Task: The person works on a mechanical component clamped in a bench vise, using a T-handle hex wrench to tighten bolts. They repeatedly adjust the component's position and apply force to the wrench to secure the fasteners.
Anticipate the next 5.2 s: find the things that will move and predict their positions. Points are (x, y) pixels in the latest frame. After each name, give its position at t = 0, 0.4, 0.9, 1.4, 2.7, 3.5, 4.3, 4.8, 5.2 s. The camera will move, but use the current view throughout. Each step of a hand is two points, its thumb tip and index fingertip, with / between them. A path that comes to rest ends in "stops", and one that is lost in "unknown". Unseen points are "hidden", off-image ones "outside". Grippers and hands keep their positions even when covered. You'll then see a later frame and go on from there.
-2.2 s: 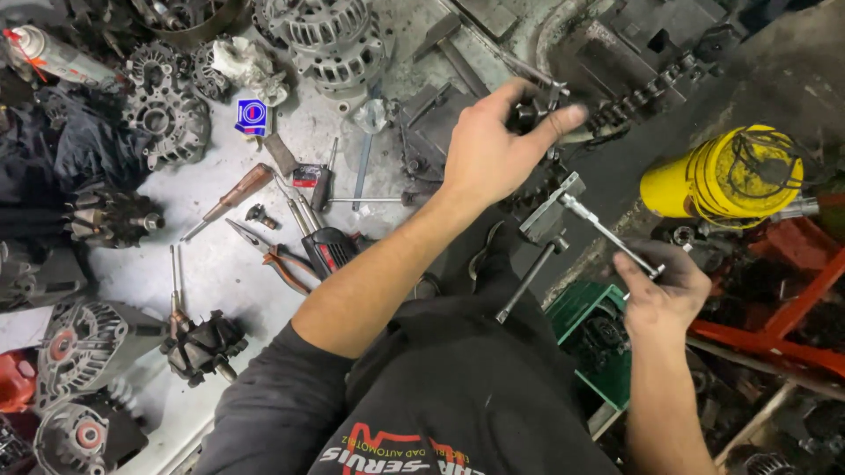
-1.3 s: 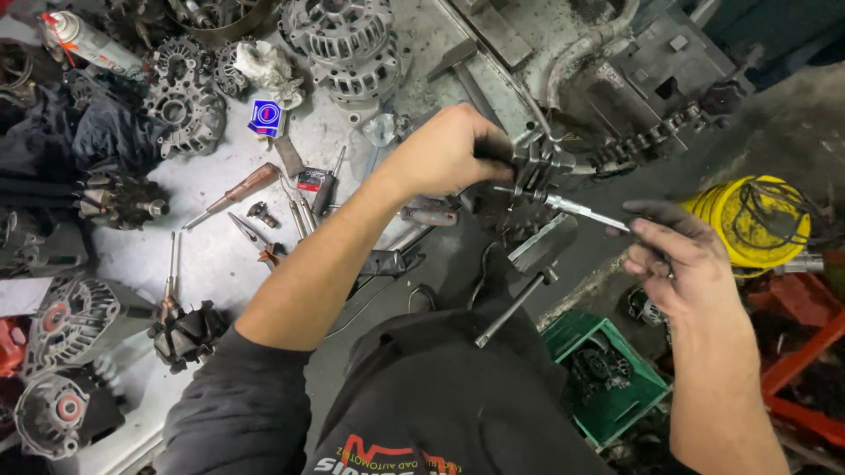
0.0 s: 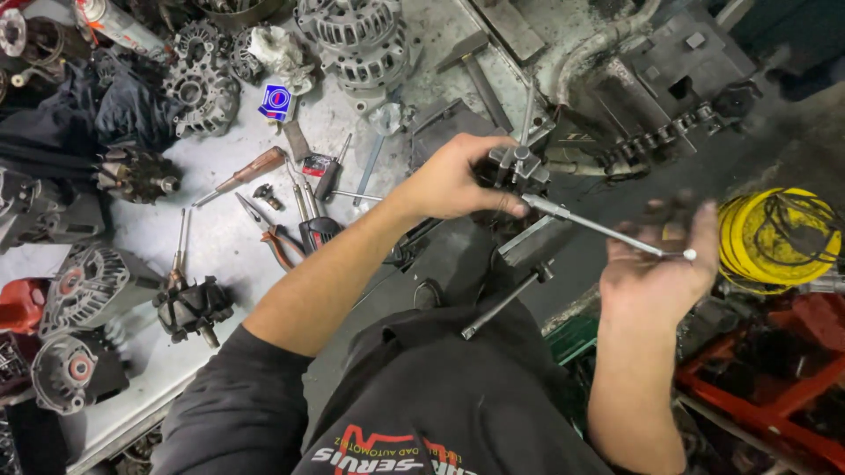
silver T-handle socket wrench: (607, 232) (588, 228) (628, 220) (603, 220) (593, 187) (587, 191) (597, 181) (664, 180) (657, 207)
small metal bearing puller with sliding bar: (520, 165) (513, 167) (516, 158) (508, 159) (496, 185) (498, 174) (505, 163) (495, 182) (485, 136)
left hand: (520, 217)/(529, 167) (519, 210)/(524, 160) (523, 194)/(526, 163) (476, 175)/(504, 138) (448, 182)/(472, 173) (454, 184)/(481, 169) (516, 202)/(494, 177) (522, 205)/(511, 166) (517, 128)/(498, 127)
right hand: (723, 215)/(708, 201) (649, 214)/(587, 208) (639, 238)/(630, 233) (613, 232)/(603, 212) (662, 184)/(628, 179) (650, 180)/(637, 159) (646, 188)/(654, 145) (711, 185)/(725, 159) (662, 207)/(664, 172)

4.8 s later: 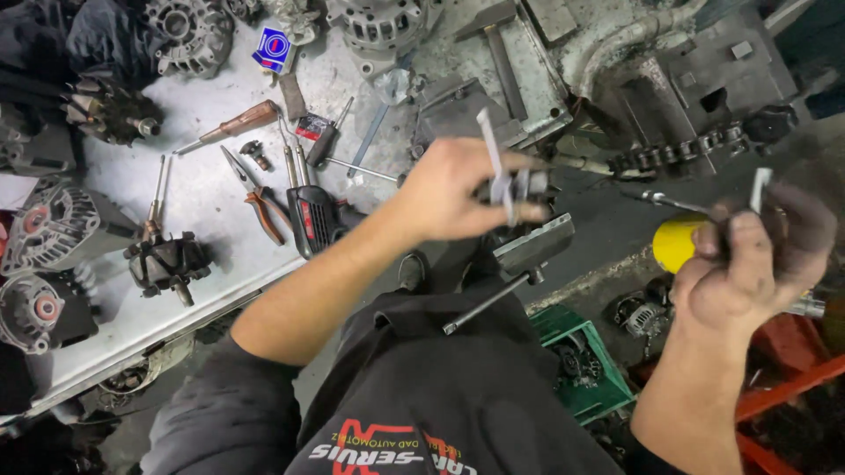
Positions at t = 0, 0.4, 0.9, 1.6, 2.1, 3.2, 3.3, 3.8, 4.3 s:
silver T-handle socket wrench: (693, 207) (684, 241) (589, 216) (530, 171) (535, 184) (608, 197) (580, 200) (533, 187) (576, 196)
small metal bearing puller with sliding bar: (512, 187) (509, 134) (520, 174) (319, 245) (347, 274) (428, 301) (429, 315) (364, 263) (471, 139)
left hand: (538, 218)/(532, 171) (547, 134)/(525, 125) (547, 202)/(528, 161) (337, 238)/(332, 232) (354, 274)/(359, 267) (431, 302)/(441, 297) (433, 314)/(445, 313) (376, 269)/(382, 262) (475, 162)/(465, 106)
right hand: (744, 221)/(766, 196) (690, 243)/(698, 204) (549, 214)/(559, 184) (499, 161)/(515, 159) (510, 184)/(525, 171) (573, 228)/(599, 221) (539, 222)/(585, 212) (498, 201)/(514, 164) (531, 201)/(547, 159)

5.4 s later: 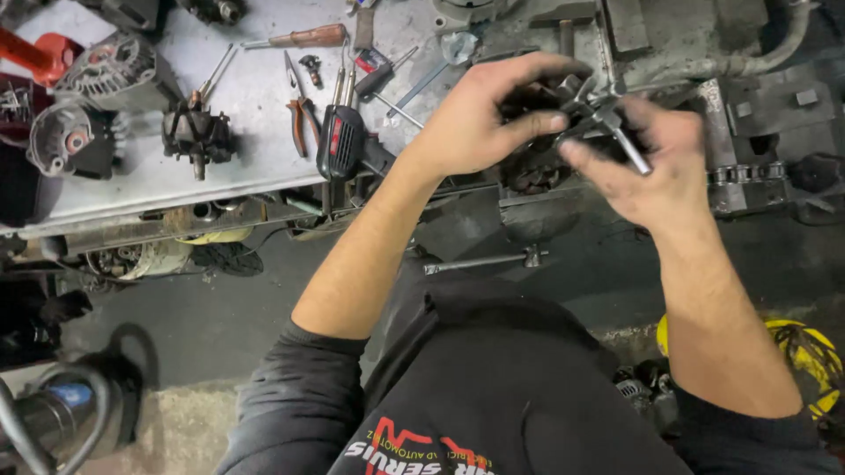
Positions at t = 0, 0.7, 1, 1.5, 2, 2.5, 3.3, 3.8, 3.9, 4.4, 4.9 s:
silver T-handle socket wrench: (629, 145) (647, 139) (646, 153) (630, 166) (623, 173) (616, 159) (647, 141) (632, 136) (635, 146) (640, 150) (633, 153)
small metal bearing puller with sliding bar: (576, 106) (580, 108) (577, 106) (583, 103) (573, 115) (556, 110) (556, 107) (548, 108) (550, 111) (553, 108) (549, 118)
left hand: (561, 125)/(575, 69) (560, 132)/(568, 86) (553, 127)/(561, 83) (543, 147)/(581, 66) (540, 149)/(591, 95) (524, 150)/(580, 103) (518, 141)/(551, 121) (512, 138)/(563, 113) (513, 138)/(564, 113) (515, 140)/(548, 122) (515, 142)/(562, 121)
right hand: (569, 159)/(586, 125) (592, 133)/(603, 121) (591, 146)/(611, 118) (583, 144)/(599, 128) (576, 151)/(598, 137) (572, 141)/(598, 119) (764, 141)/(723, 125) (665, 129)/(671, 110) (645, 142)/(664, 121) (654, 145)/(655, 144) (663, 139)/(683, 122)

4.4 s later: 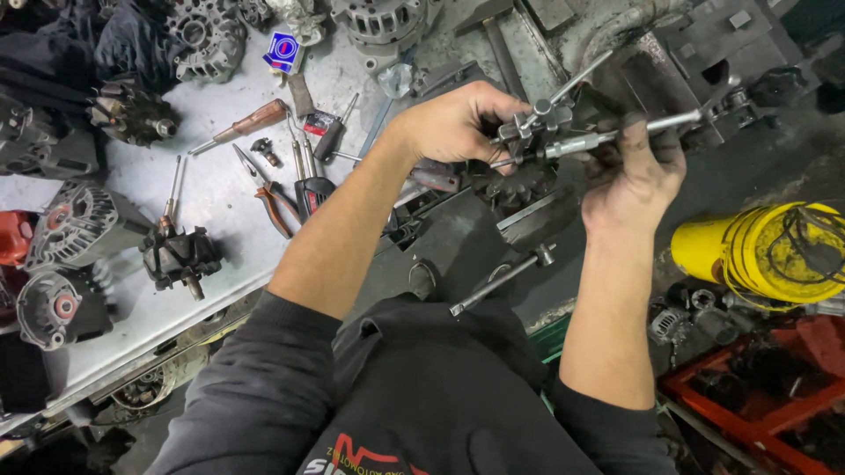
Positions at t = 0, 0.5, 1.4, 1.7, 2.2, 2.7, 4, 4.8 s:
silver T-handle socket wrench: (626, 133) (626, 144) (620, 109) (621, 99) (614, 102) (623, 105) (634, 94) (626, 115)
small metal bearing puller with sliding bar: (532, 131) (532, 141) (528, 140) (525, 141) (524, 144) (519, 144) (534, 135) (516, 143)
left hand: (508, 173)/(533, 146) (508, 174)/(545, 139) (506, 182)/(543, 137) (504, 182)/(540, 139) (502, 181)/(539, 138) (498, 183)/(529, 146) (519, 179)/(554, 132) (506, 175)/(528, 159)
right hand: (639, 125)/(636, 122) (652, 125)/(660, 99) (632, 101)/(657, 63) (615, 104)/(617, 87) (596, 106)/(635, 64) (694, 101)/(706, 49) (632, 96)/(623, 103) (640, 121)/(704, 82)

